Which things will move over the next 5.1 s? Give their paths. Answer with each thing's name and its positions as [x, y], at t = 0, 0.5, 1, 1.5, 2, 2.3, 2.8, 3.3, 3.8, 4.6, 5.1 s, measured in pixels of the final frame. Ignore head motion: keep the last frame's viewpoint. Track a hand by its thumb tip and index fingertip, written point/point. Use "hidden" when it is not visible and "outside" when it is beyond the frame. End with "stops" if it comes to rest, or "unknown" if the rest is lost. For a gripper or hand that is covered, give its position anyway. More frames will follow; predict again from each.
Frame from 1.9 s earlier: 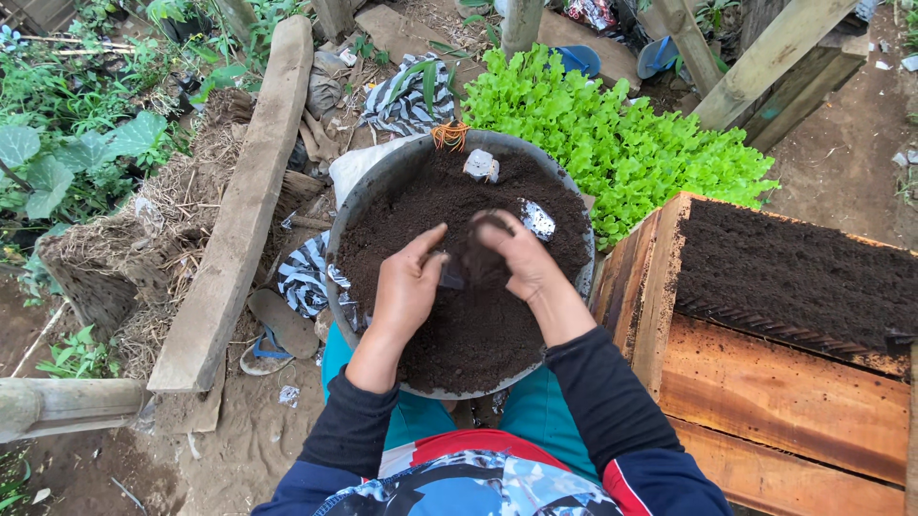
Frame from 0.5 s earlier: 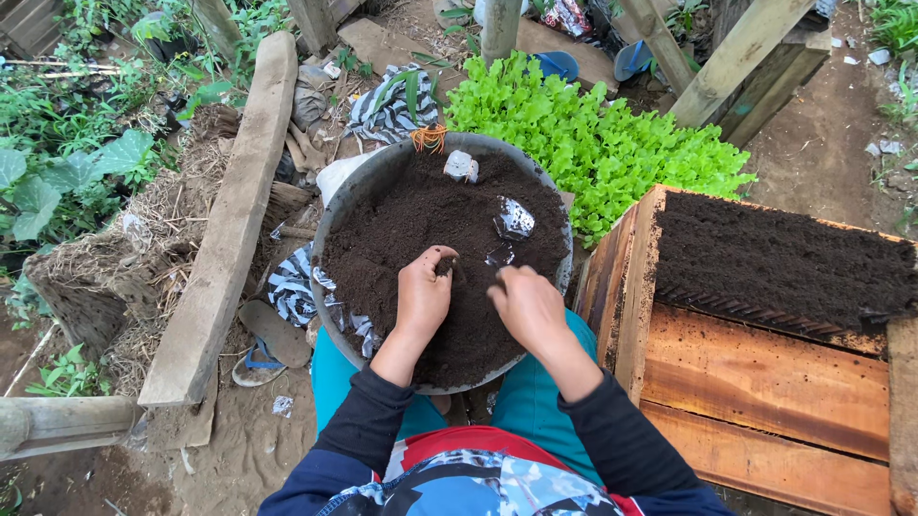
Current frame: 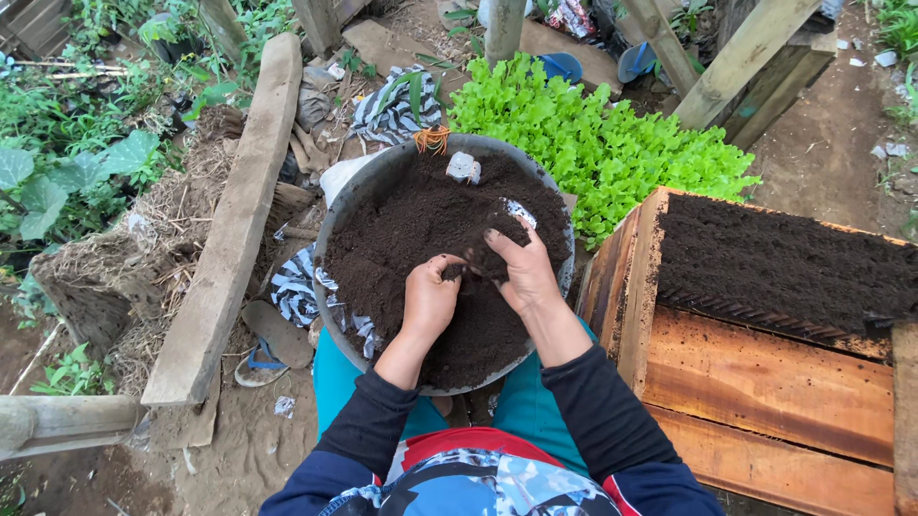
small clear plastic seedling bag: [452, 272] [463, 272] [461, 287] [430, 277] [447, 285] [452, 280] [430, 271] [439, 279] [456, 270] [897, 333] hidden
left hand: [458, 266]/[469, 258] [459, 281]/[475, 271] [446, 250]/[465, 270] [420, 240]/[435, 253] [409, 259]/[442, 266] [412, 256]/[446, 260] [409, 242]/[431, 256] [396, 245]/[430, 261] [409, 240]/[450, 242] [459, 249]/[453, 259] [457, 283]/[447, 295]
right hand: [483, 233]/[496, 218] [488, 289]/[478, 286] [472, 297]/[472, 292] [440, 285]/[456, 245] [458, 216]/[471, 208] [451, 239]/[457, 218] [456, 259]/[447, 239] [458, 231]/[464, 213] [465, 277]/[470, 255] [906, 334]/outside [873, 322]/[876, 305]

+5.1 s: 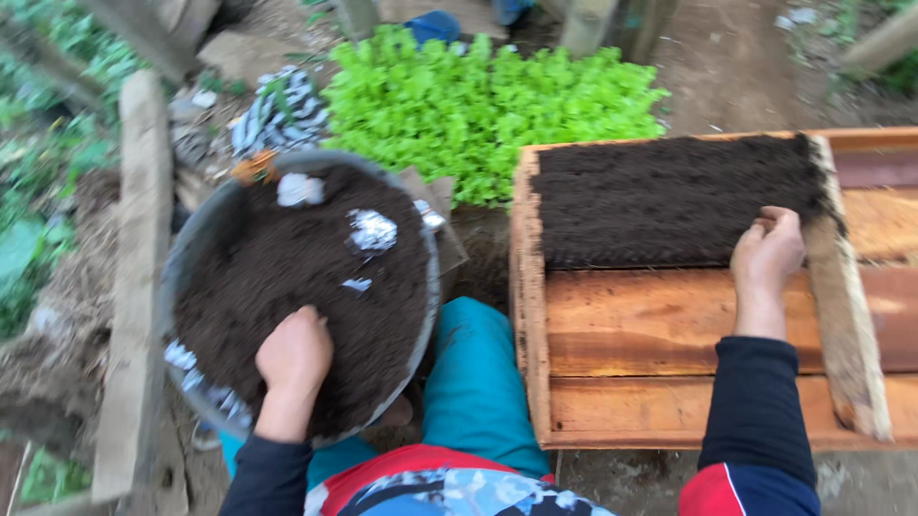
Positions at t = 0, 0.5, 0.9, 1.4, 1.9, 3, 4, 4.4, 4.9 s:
small clear plastic seedling bag: [357, 284] [346, 289] [300, 289] [300, 322] [301, 313] [260, 338] [313, 328] [304, 331] [312, 334]
left hand: [321, 320]/[317, 334] [288, 322]/[286, 333] [252, 323]/[262, 330] [250, 317]/[251, 313] [287, 328]/[280, 309] [239, 336]/[242, 319] [313, 329]/[328, 327] [313, 332]/[327, 334] [286, 302]/[310, 314]
right hand: [764, 231]/[764, 212] [353, 291]/[353, 276] [312, 272]/[309, 254] [296, 307]/[311, 301] [309, 303]/[314, 298] [305, 392]/[281, 372] [302, 286]/[298, 261] [330, 336]/[303, 339] [307, 355]/[296, 323]

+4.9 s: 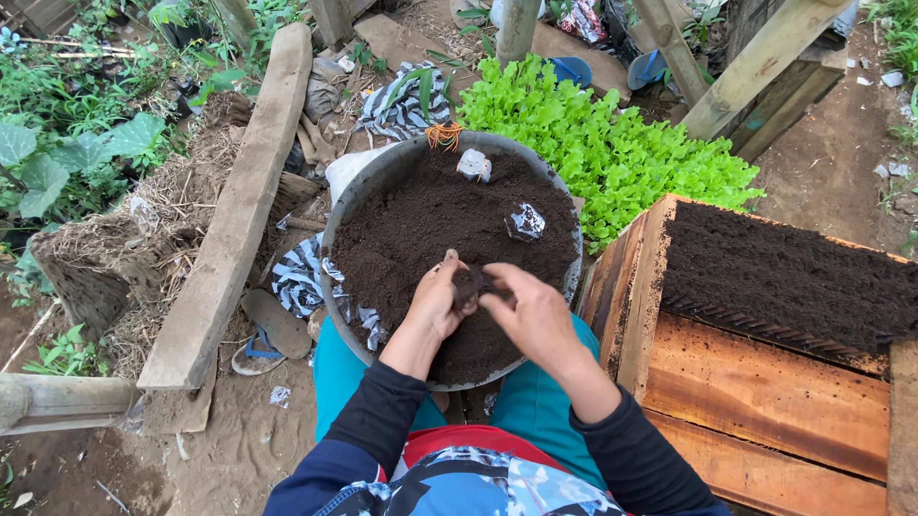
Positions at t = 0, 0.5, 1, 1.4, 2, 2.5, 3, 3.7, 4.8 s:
small clear plastic seedling bag: [466, 287] [451, 283] [457, 284] [448, 281] [454, 279] [510, 251] outside hidden hidden
left hand: [451, 252]/[468, 269] [419, 242]/[448, 262] [414, 257]/[454, 266] [427, 245]/[441, 261] [410, 242]/[449, 252] [435, 227]/[473, 237] [456, 242]/[459, 248] [472, 249]/[470, 251] [480, 268]/[490, 266]
right hand: [485, 299]/[485, 268] [476, 282]/[479, 256] [468, 244]/[480, 216] [486, 266]/[467, 254] [471, 238]/[481, 218] [520, 259]/[529, 241] outside [901, 330]/[901, 325] [532, 260]/[535, 261]

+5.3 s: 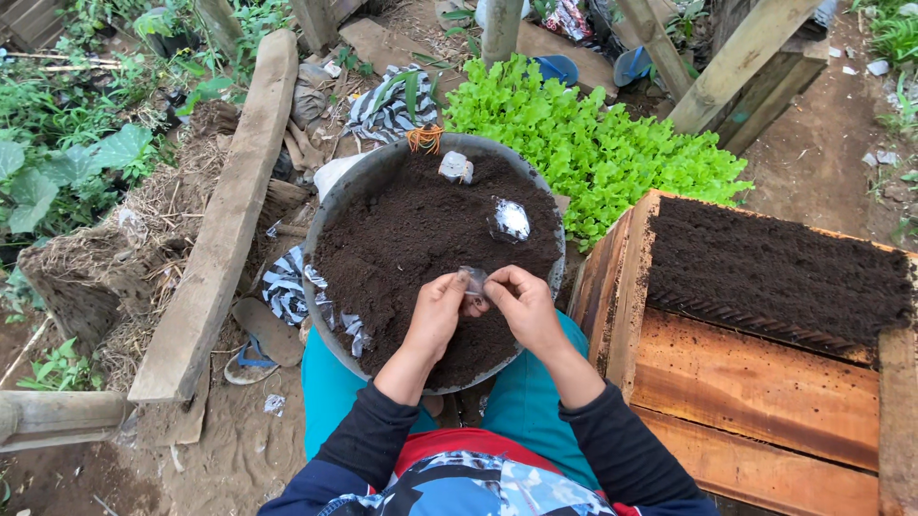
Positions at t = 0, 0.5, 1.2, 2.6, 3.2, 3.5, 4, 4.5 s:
small clear plastic seedling bag: [475, 285] [448, 273] [428, 283] [432, 275] [435, 278] [432, 275] [442, 275] [455, 284]
left hand: [467, 273]/[483, 288] [435, 268]/[443, 256] [424, 269]/[433, 257] [442, 261]/[450, 259] [434, 276]/[442, 266] [435, 270]/[445, 264] [445, 284]/[453, 267] [438, 254]/[462, 282]
right hand: [487, 284]/[483, 284] [473, 272]/[473, 255] [468, 227]/[467, 218] [450, 303]/[447, 279] [459, 285]/[462, 272] [479, 236]/[485, 231] [477, 295]/[459, 290] [461, 296]/[461, 290]

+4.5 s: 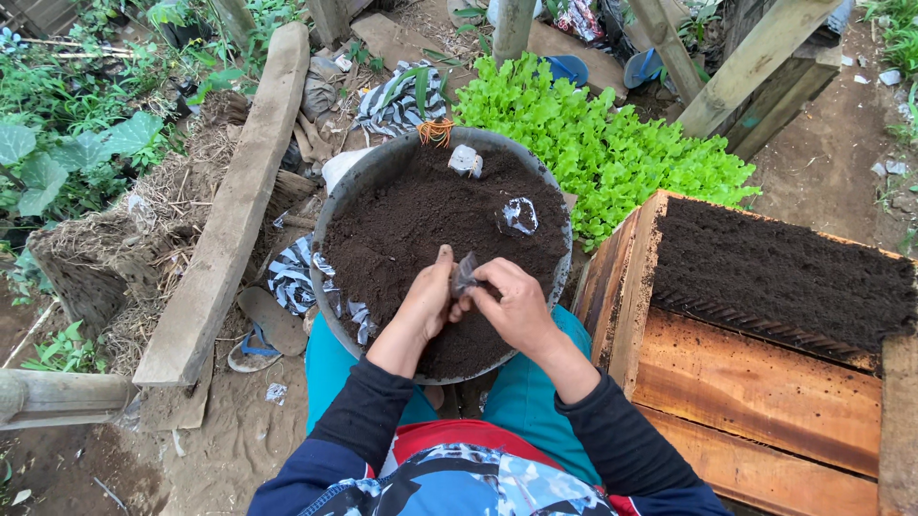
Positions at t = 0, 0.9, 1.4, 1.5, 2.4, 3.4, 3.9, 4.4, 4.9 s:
small clear plastic seedling bag: [463, 277] [442, 274] [447, 277] [447, 278] [456, 288] [461, 285] [439, 278] [450, 278] [451, 271]
left hand: [447, 246]/[470, 276] [408, 241]/[435, 261] [425, 244]/[444, 264] [424, 242]/[445, 262] [435, 253]/[460, 267] [445, 258]/[456, 267] [426, 236]/[440, 262] [414, 252]/[446, 259] [419, 242]/[445, 244]
right hand: [469, 288]/[470, 281] [461, 253]/[469, 234] [477, 227]/[486, 219] [467, 250]/[474, 239] [471, 222]/[483, 204] [468, 303]/[467, 283] [469, 303]/[484, 274] [474, 225]/[490, 208] [458, 253]/[483, 235]

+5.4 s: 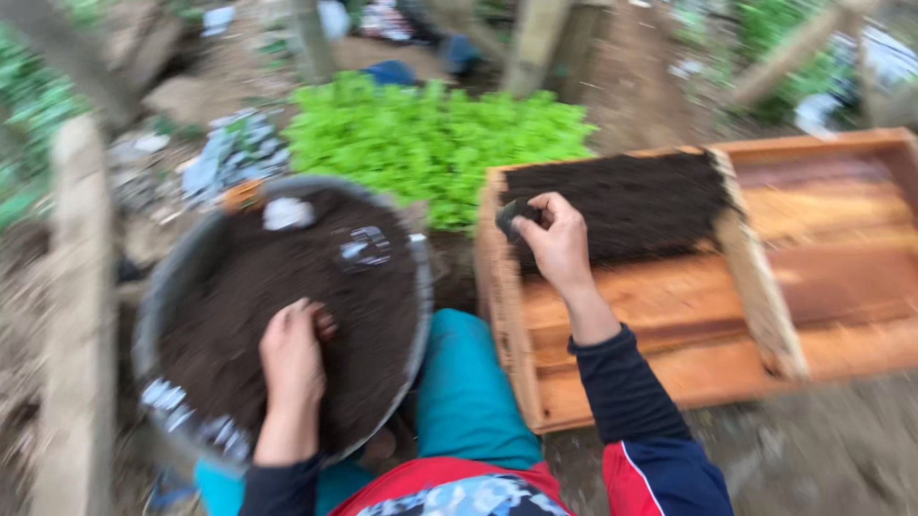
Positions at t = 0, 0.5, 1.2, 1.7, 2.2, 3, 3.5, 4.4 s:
small clear plastic seedling bag: [516, 219] [735, 231] hidden hidden hidden hidden hidden hidden
small clear plastic seedling bag: hidden hidden hidden [355, 249] [358, 317] [336, 336] [261, 340] [329, 333]
left hand: [310, 304]/[311, 303] [328, 308]/[324, 322] [322, 337]/[332, 343] [331, 333]/[327, 346] [356, 331]/[356, 313] [339, 340]/[326, 314] [238, 336]/[232, 322] [331, 339]/[342, 328]
right hand: [519, 224]/[528, 206] [737, 225]/[753, 226] [620, 186]/[617, 184] [369, 262]/[377, 258] [375, 306]/[375, 300] [350, 330]/[344, 328] [280, 337]/[271, 312] [329, 291]/[327, 267]

